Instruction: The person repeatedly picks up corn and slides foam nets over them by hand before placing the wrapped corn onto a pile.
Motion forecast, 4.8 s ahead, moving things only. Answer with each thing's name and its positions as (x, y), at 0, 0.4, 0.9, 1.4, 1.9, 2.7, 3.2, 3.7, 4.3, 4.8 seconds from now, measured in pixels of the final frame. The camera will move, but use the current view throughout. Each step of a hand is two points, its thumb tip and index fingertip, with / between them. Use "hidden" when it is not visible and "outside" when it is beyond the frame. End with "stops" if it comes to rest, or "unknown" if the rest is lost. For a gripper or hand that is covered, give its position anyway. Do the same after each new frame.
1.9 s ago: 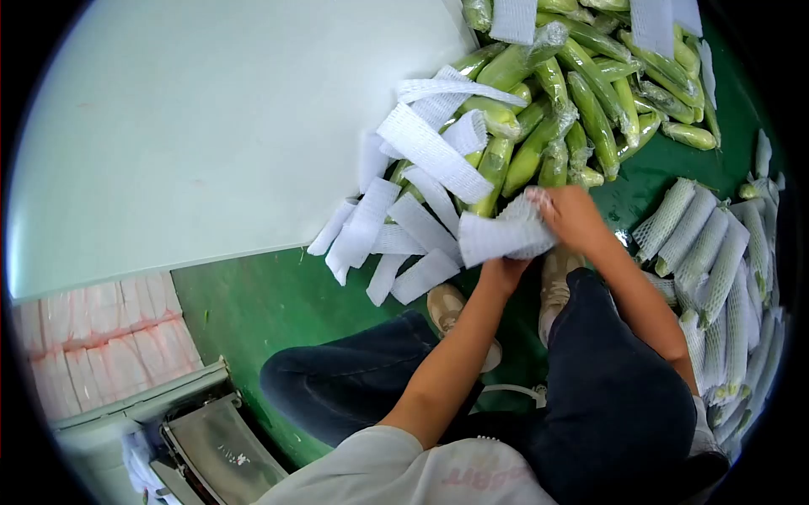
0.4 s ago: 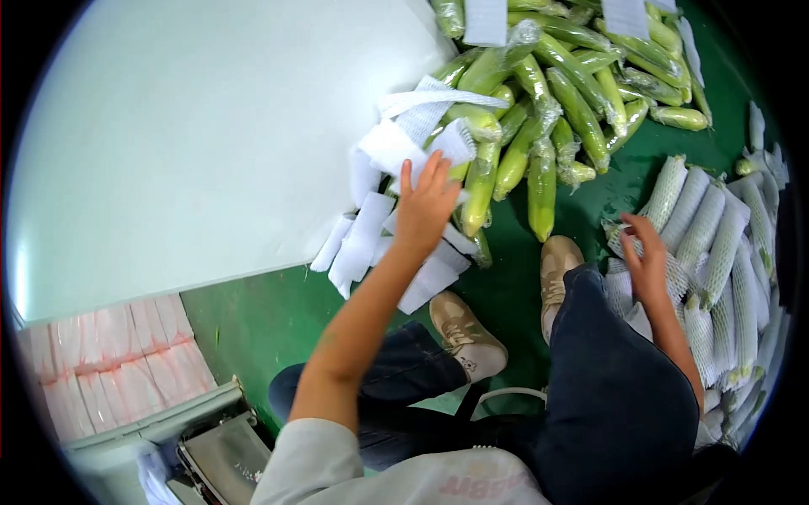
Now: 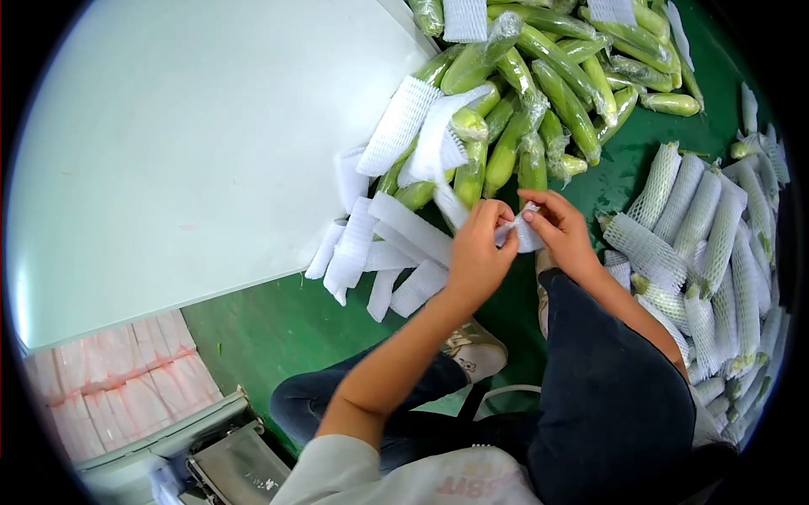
white foam net sleeve: (521, 231) (568, 246) (624, 157) (560, 219) (522, 179) (577, 217) (660, 327) (699, 356) stops
plastic-wrapped corn cob: (532, 167) (532, 167) (532, 167) (532, 167) (537, 210) (583, 212) (661, 327) (699, 356) stops
white foam net sleeve: (437, 129) (437, 129) (437, 129) (437, 129) (437, 129) (437, 129) (449, 101) (565, 280) (576, 152) (582, 234)
plastic-wrapped corn cob: hidden hidden hidden hidden hidden hidden (570, 108) (570, 108) (570, 108) (583, 226)
left hand: (512, 230)/(506, 219) (556, 256)/(556, 233) (463, 152)/(462, 125) (508, 190)/(520, 191) (510, 169)/(518, 165) (579, 225)/(589, 225) (441, 123)/(438, 101) (562, 229)/(564, 217) (559, 161)/(566, 166) (562, 208)/(584, 202)
right hand: (530, 214)/(527, 193) (581, 245)/(582, 239) (704, 131)/(687, 123) (576, 195)/(564, 198) (542, 158)/(542, 163) (594, 274)/(622, 216) (683, 342)/(694, 312) (573, 220)/(569, 218) (582, 128)/(590, 111) (608, 206)/(612, 195)

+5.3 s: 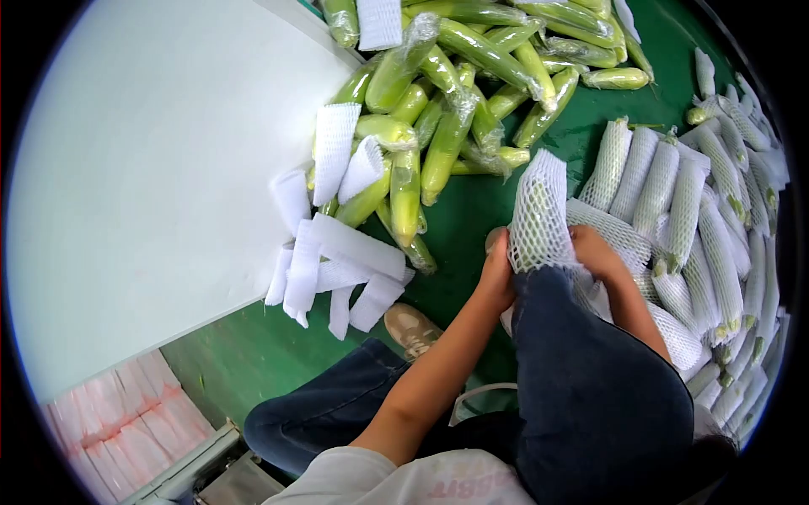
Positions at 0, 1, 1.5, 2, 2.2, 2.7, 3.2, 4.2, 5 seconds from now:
white foam net sleeve: (359, 246) (327, 245) (435, 289) (576, 233) (575, 186) (479, 98) (490, 111) (583, 220) hidden
plastic-wrapped corn cob: hidden hidden hidden (482, 47) (482, 47) (479, 35) (488, 58) (566, 207) hidden
white foam net sleeve: (334, 151) (334, 151) (334, 151) (334, 151) (334, 151) (334, 151) (334, 151) hidden (341, 125)
left hand: (501, 228)/(530, 230) (372, 259)/(382, 250) (465, 253)/(448, 239) (535, 170)/(531, 166) (531, 150)/(531, 136) (460, 118)/(456, 111) (452, 131)/(448, 121) (544, 265)/(533, 246) (325, 131)/(318, 114)
right hand: (557, 241)/(557, 247) (735, 306)/(749, 287) (473, 230)/(466, 211) (547, 146)/(540, 142) (543, 110)/(540, 105) (501, 86)/(508, 69) (495, 87)/(505, 70) (576, 255)/(575, 236) (674, 186)/(672, 153)

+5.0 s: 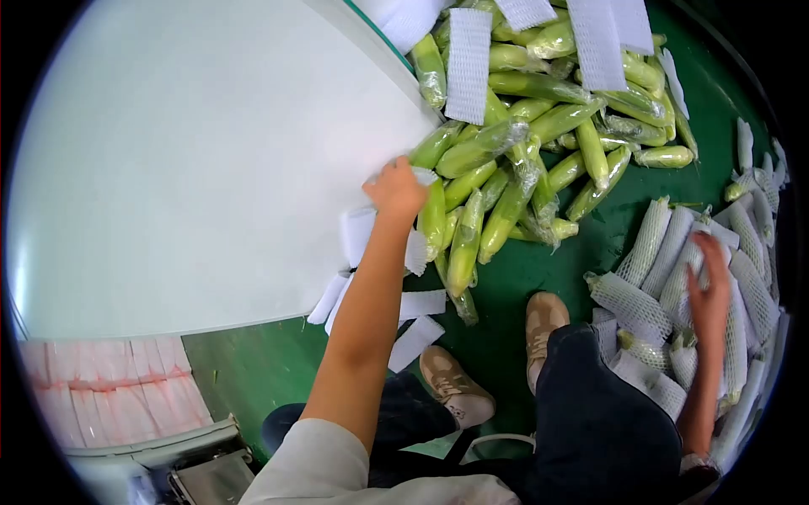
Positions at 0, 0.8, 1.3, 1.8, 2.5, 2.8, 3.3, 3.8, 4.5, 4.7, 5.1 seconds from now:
white foam net sleeve: (421, 179) (569, 273) (567, 179) (586, 271) (628, 293) hidden hidden hidden hidden hidden hidden
plastic-wrapped corn cob: (592, 151) (592, 151) (585, 154) (587, 313) (638, 280) hidden hidden hidden hidden hidden hidden
white foam net sleeve: (356, 235) (356, 235) (356, 235) (356, 235) (356, 235) (356, 235) (359, 231) (509, 319) (608, 307) (598, 225) (602, 215)
plastic-wrapped corn cob: (599, 184) (599, 184) (599, 184) (599, 184) (599, 184) (599, 184) (599, 184) (599, 184) (599, 184) (599, 184) (633, 173)
left hand: (404, 180)/(399, 162) (564, 258)/(565, 258) (535, 184)/(530, 176) (572, 285)/(586, 287) (604, 337)/(603, 320) (445, 232)/(453, 226) (359, 232)/(347, 222) (469, 296)/(472, 270) (595, 246)/(583, 261) (573, 200)/(569, 200) (568, 188)/(558, 171)
right hand: (696, 269)/(698, 239) (599, 246)/(591, 241) (580, 182)/(594, 183) (634, 228)/(636, 228) (628, 303)/(635, 276) (762, 322)/(774, 289) (623, 291)/(619, 269) (497, 308)/(487, 260) (607, 243)/(595, 240) (605, 222)/(615, 221) (604, 204)/(613, 187)

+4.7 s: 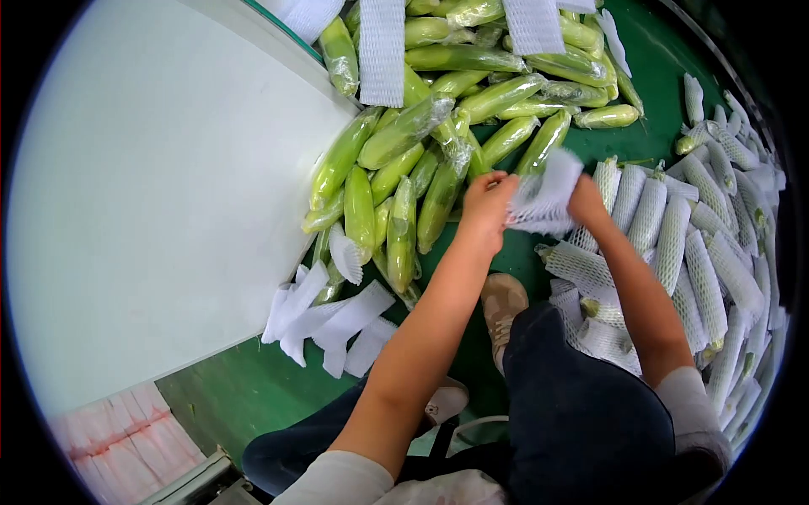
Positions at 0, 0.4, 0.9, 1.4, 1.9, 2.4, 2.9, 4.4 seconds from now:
white foam net sleeve: (544, 196) (547, 186) (545, 241) (537, 271) (605, 239) hidden hidden hidden
plastic-wrapped corn cob: (544, 141) (578, 139) (543, 292) (541, 280) (615, 238) hidden hidden hidden
white foam net sleeve: hidden hidden hidden hidden hidden (361, 346) (395, 305) (450, 313)
plastic-wrapped corn cob: (401, 234) (401, 234) (401, 234) (401, 234) (401, 234) (401, 234) (401, 234) (444, 306)
left hand: (513, 175)/(508, 175) (506, 165)/(492, 147) (508, 260)/(533, 263) (505, 319)/(524, 321) (571, 309)/(576, 286) (382, 367)/(387, 353) (409, 299)/(396, 297) (415, 285)/(435, 277)
right hand: (551, 192)/(561, 189) (548, 174)/(555, 155) (555, 201)/(565, 205) (547, 283)/(540, 281) (620, 279)/(627, 253) (690, 383)/(710, 362) (424, 311)/(416, 295) (494, 278)/(482, 280)

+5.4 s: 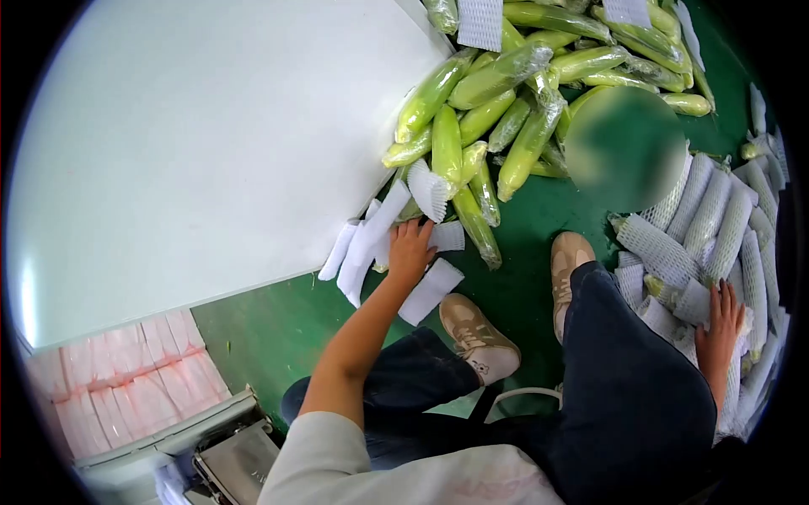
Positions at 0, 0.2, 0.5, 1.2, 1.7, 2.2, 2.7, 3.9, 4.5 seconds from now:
white foam net sleeve: (695, 303) (716, 313) (716, 313) (716, 313) (716, 313) hidden hidden hidden hidden
plastic-wrapped corn cob: (676, 297) (700, 301) (700, 301) (700, 301) (700, 301) hidden hidden hidden hidden
white foam net sleeve: (386, 256) (417, 264) (530, 298) (547, 151) (550, 253) (707, 239) (744, 284) stops
plastic-wrapped corn cob: (528, 149) (528, 149) (528, 149) (527, 148) (557, 241) (718, 225) (744, 284) stops
white foam net sleeve: (431, 290) (431, 290) (431, 290) (431, 290) (431, 290) (431, 290) (512, 276) (496, 165) (546, 243)
plastic-wrapped corn cob: hidden hidden (501, 151) (501, 151) (501, 151) (501, 151) (501, 151) (498, 164) (552, 235)
white foam net sleeve: (442, 236) (458, 249) (395, 282) stops
left hand: (435, 247)/(432, 224) (454, 259)/(449, 243) (558, 258)/(553, 230) (515, 167)/(501, 162) (526, 220)/(548, 216) (536, 288)/(535, 276) (510, 278)/(499, 267) (484, 184)/(494, 179) (518, 221)/(541, 214)
right hand: (712, 329)/(716, 284) (691, 288)/(689, 256) (562, 237)/(557, 227) (560, 99)/(563, 85) (595, 224)/(590, 221) (686, 267)/(707, 228) (708, 270)/(708, 246) (498, 114)/(502, 105) (590, 236)/(588, 223)

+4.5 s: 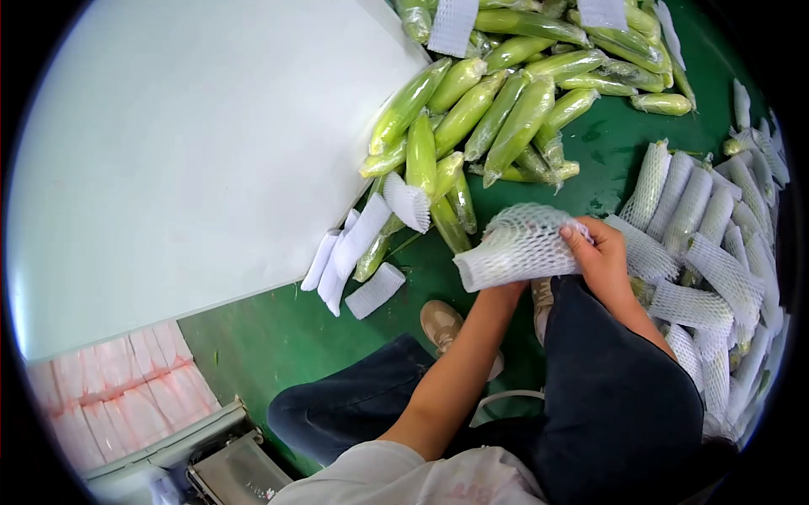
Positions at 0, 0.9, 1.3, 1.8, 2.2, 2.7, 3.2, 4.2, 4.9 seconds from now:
white foam net sleeve: (360, 236) (349, 240) (485, 314) (532, 300) (545, 146) (526, 120) (507, 200) hidden hidden
plastic-wrapped corn cob: (518, 130) (518, 130) (518, 130) (518, 130) (518, 130) (509, 135) (524, 196) hidden hidden
left hand: (494, 227)/(517, 219) (401, 223)/(396, 199) (500, 279)/(491, 232) (528, 240)/(523, 223) (497, 136)/(511, 148) (491, 162)/(495, 176) (483, 185)/(506, 171) (378, 400)/(420, 284) (385, 285)/(378, 276)

